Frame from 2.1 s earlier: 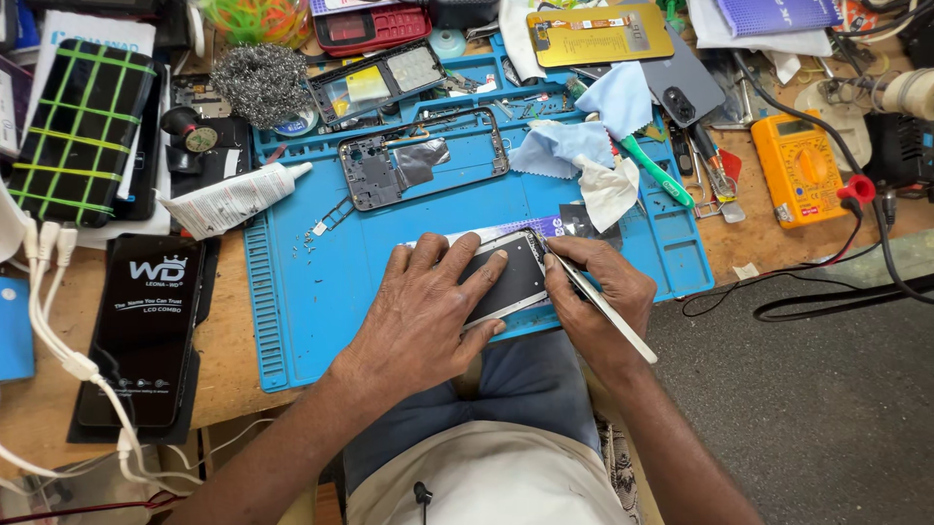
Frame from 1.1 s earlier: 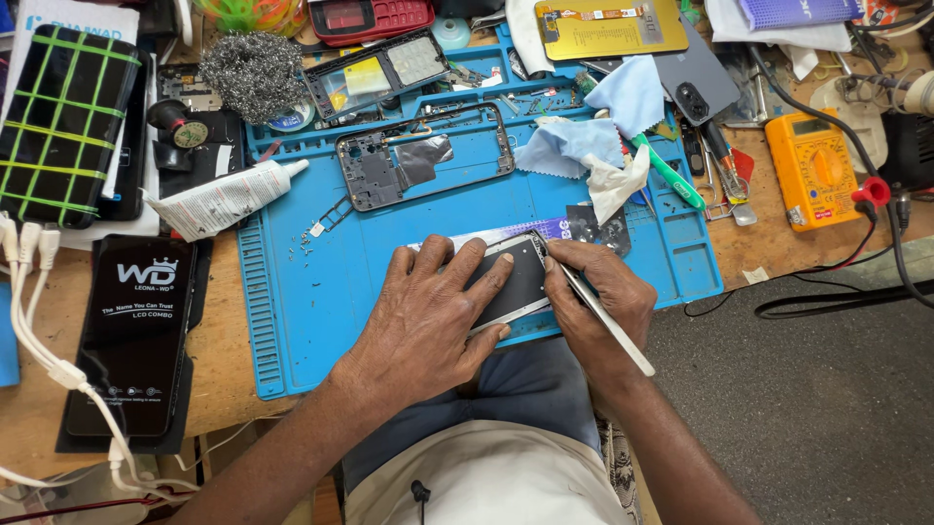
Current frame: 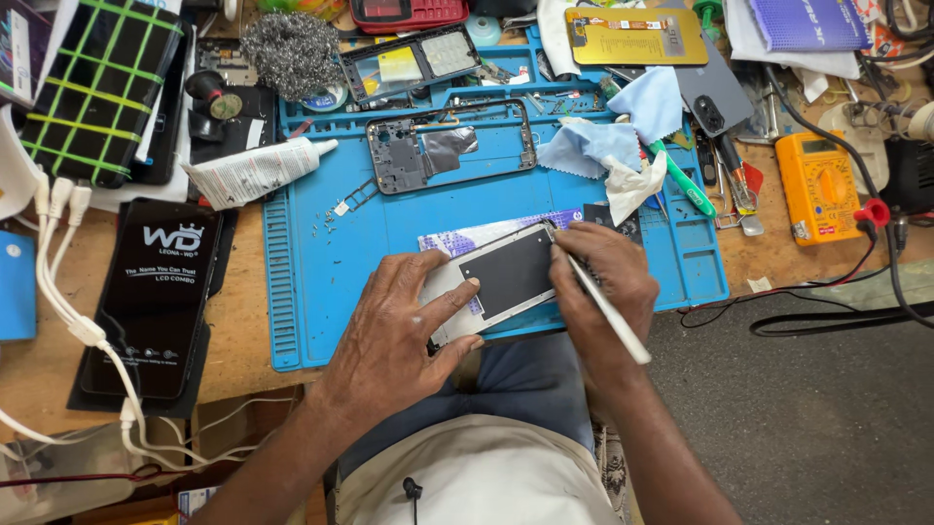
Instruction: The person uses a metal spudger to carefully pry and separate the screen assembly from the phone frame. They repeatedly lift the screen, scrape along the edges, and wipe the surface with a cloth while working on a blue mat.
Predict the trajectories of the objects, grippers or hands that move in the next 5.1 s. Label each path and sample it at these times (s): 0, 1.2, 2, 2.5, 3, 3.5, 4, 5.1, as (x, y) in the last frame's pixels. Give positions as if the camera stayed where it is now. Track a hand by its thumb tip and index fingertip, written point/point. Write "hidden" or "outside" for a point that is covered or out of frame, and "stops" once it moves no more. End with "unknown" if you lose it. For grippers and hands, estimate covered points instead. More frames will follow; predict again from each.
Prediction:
silver metal tweezers: (601, 302) (586, 265) (593, 251) (569, 307) (569, 302) (600, 278) (644, 212) (629, 187)
left hand: (476, 347)/(472, 286) (475, 356)/(468, 291) (466, 362)/(458, 294) (467, 356)/(422, 264) (468, 356)/(421, 264) (466, 359)/(418, 266) (437, 343)/(420, 253) (437, 338)/(411, 248)
right hand: (545, 258)/(548, 236) (515, 255)/(520, 241) (508, 254)/(511, 246) (494, 273)/(496, 261) (490, 269)/(494, 259) (526, 246)/(531, 238) (629, 237)/(662, 244) (549, 219)/(558, 217)

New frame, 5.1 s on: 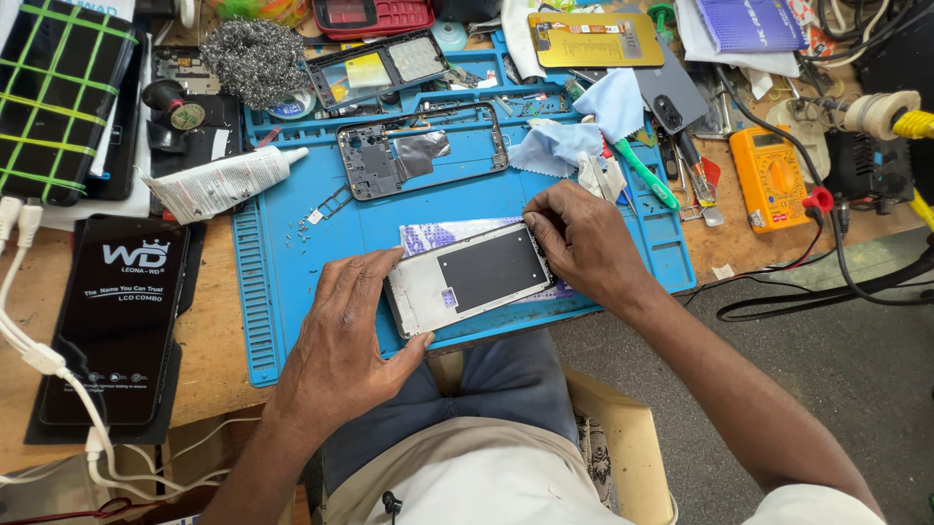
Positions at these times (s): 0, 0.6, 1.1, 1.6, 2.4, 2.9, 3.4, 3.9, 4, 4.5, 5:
silver metal tweezers: (601, 182) (605, 188) (597, 180) (648, 211) (720, 255) (702, 323) (640, 276) (632, 277) (629, 279) (619, 281) (611, 268)
left hand: (424, 340)/(393, 250) (424, 342)/(402, 268) (426, 344)/(403, 264) (439, 356)/(418, 269) (562, 412)/(573, 364) (539, 323)/(545, 244) (521, 291)/(532, 228) stops
right hand: (527, 217)/(535, 214) (533, 217)/(542, 216) (623, 171)/(603, 204) (618, 243)/(637, 215) (693, 277)/(710, 250) (641, 305)/(662, 282) (578, 243)/(587, 226) (569, 244)/(576, 229) (567, 242)/(575, 227) (562, 242)/(570, 226) (558, 235)/(566, 216)

